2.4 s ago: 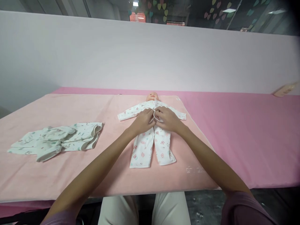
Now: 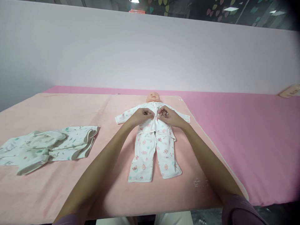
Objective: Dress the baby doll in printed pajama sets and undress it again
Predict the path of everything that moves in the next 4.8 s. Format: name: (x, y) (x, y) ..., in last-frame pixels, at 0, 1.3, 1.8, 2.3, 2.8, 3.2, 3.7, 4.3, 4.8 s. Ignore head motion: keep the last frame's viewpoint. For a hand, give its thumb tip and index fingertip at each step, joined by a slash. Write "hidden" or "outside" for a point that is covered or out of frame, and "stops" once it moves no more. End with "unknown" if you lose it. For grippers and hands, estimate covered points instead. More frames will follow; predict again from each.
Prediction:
left hand: (154, 117)/(154, 117) (158, 118)/(154, 119) (156, 116)/(154, 118) (154, 110)/(152, 108) (155, 109)/(154, 110) (156, 110)/(154, 112) (156, 110)/(152, 111) (158, 108)/(152, 111) (158, 106)/(149, 111)
right hand: (158, 117)/(159, 114) (155, 118)/(158, 116) (158, 115)/(158, 117) (158, 109)/(159, 108) (157, 109)/(157, 108) stops

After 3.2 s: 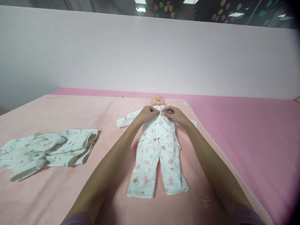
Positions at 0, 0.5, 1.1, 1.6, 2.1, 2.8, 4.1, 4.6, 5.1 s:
left hand: (160, 114)/(158, 115) (160, 114)/(156, 115) (163, 112)/(156, 115) (162, 109)/(153, 114) (162, 110)/(157, 113) (156, 106)/(158, 105) (158, 105)/(160, 105) stops
right hand: (161, 115)/(163, 112) (162, 113)/(161, 111) (161, 113)/(162, 111) (160, 114)/(163, 112) (162, 109)/(163, 112) (161, 107)/(159, 106) (159, 105)/(162, 105) (159, 107)/(161, 105) (158, 110)/(160, 106)

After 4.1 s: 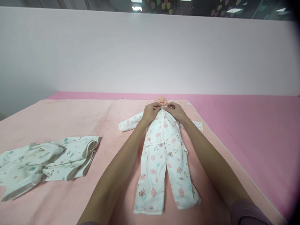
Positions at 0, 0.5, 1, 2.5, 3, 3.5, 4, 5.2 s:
pink-print pajama pants: (165, 174) (165, 174) (165, 174) (165, 174) (165, 174) (165, 174) (165, 174) (167, 163)
left hand: (161, 107)/(164, 107) (162, 108)/(163, 109) (163, 108)/(161, 108) (162, 110)/(161, 107) (162, 110)/(160, 109) (123, 122)/(122, 123) (121, 124)/(121, 124) (140, 214)/(140, 200)
right hand: (163, 108)/(166, 107) (163, 110)/(165, 107) (162, 112)/(163, 108) (163, 110)/(163, 108) (163, 109)/(166, 108) (201, 124)/(201, 124) (205, 120)/(208, 121) (165, 208)/(167, 207)

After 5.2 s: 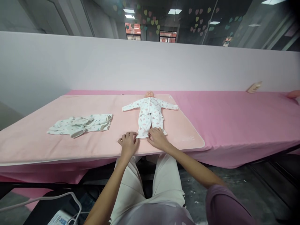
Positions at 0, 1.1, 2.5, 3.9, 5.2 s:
left hand: (137, 138)/(137, 136) (156, 137)/(156, 136) (159, 146)/(159, 139) (150, 105)/(146, 107) (150, 102)/(147, 105)
right hand: (149, 136)/(149, 136) (168, 137)/(168, 136) (166, 140)/(166, 139) (150, 104)/(152, 107) (152, 101)/(152, 103)

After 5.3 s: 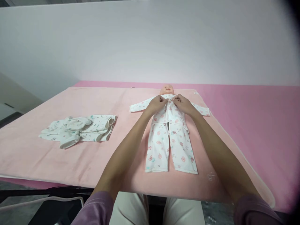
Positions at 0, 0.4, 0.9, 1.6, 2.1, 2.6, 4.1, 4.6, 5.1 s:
left hand: (168, 100)/(164, 103) (168, 99)/(162, 102) (168, 98)/(165, 102) (167, 93)/(166, 96) (168, 93)/(167, 95) (167, 93)/(166, 95) (167, 92)/(166, 94) (165, 125)/(163, 114) (133, 112)/(132, 117)
right hand: (172, 99)/(173, 101) (168, 99)/(171, 102) (169, 98)/(168, 99) (168, 93)/(170, 96) (168, 95)/(169, 95) (167, 94)/(168, 96) (169, 92)/(171, 96) (173, 125)/(176, 118) (209, 116)/(211, 120)

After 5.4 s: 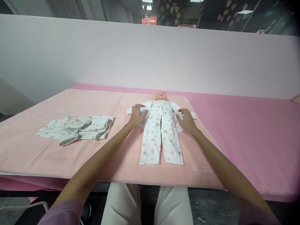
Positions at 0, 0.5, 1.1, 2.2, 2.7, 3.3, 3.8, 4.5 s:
pink-print pajama pants: (161, 133) (161, 135) (161, 147) (158, 154) (158, 158) (161, 167) (167, 192) hidden
left hand: (147, 111)/(145, 108) (158, 119)/(153, 115) (160, 132)/(155, 124) (160, 143)/(155, 133) (159, 160)/(154, 137) (160, 157)/(154, 147) (160, 166)/(153, 161) (166, 149)/(153, 130)
right hand: (177, 115)/(178, 111) (164, 117)/(171, 116) (167, 137)/(172, 127) (168, 148)/(172, 135) (172, 159)/(172, 140) (171, 164)/(176, 152) (174, 176)/(181, 170) (256, 183)/(229, 145)

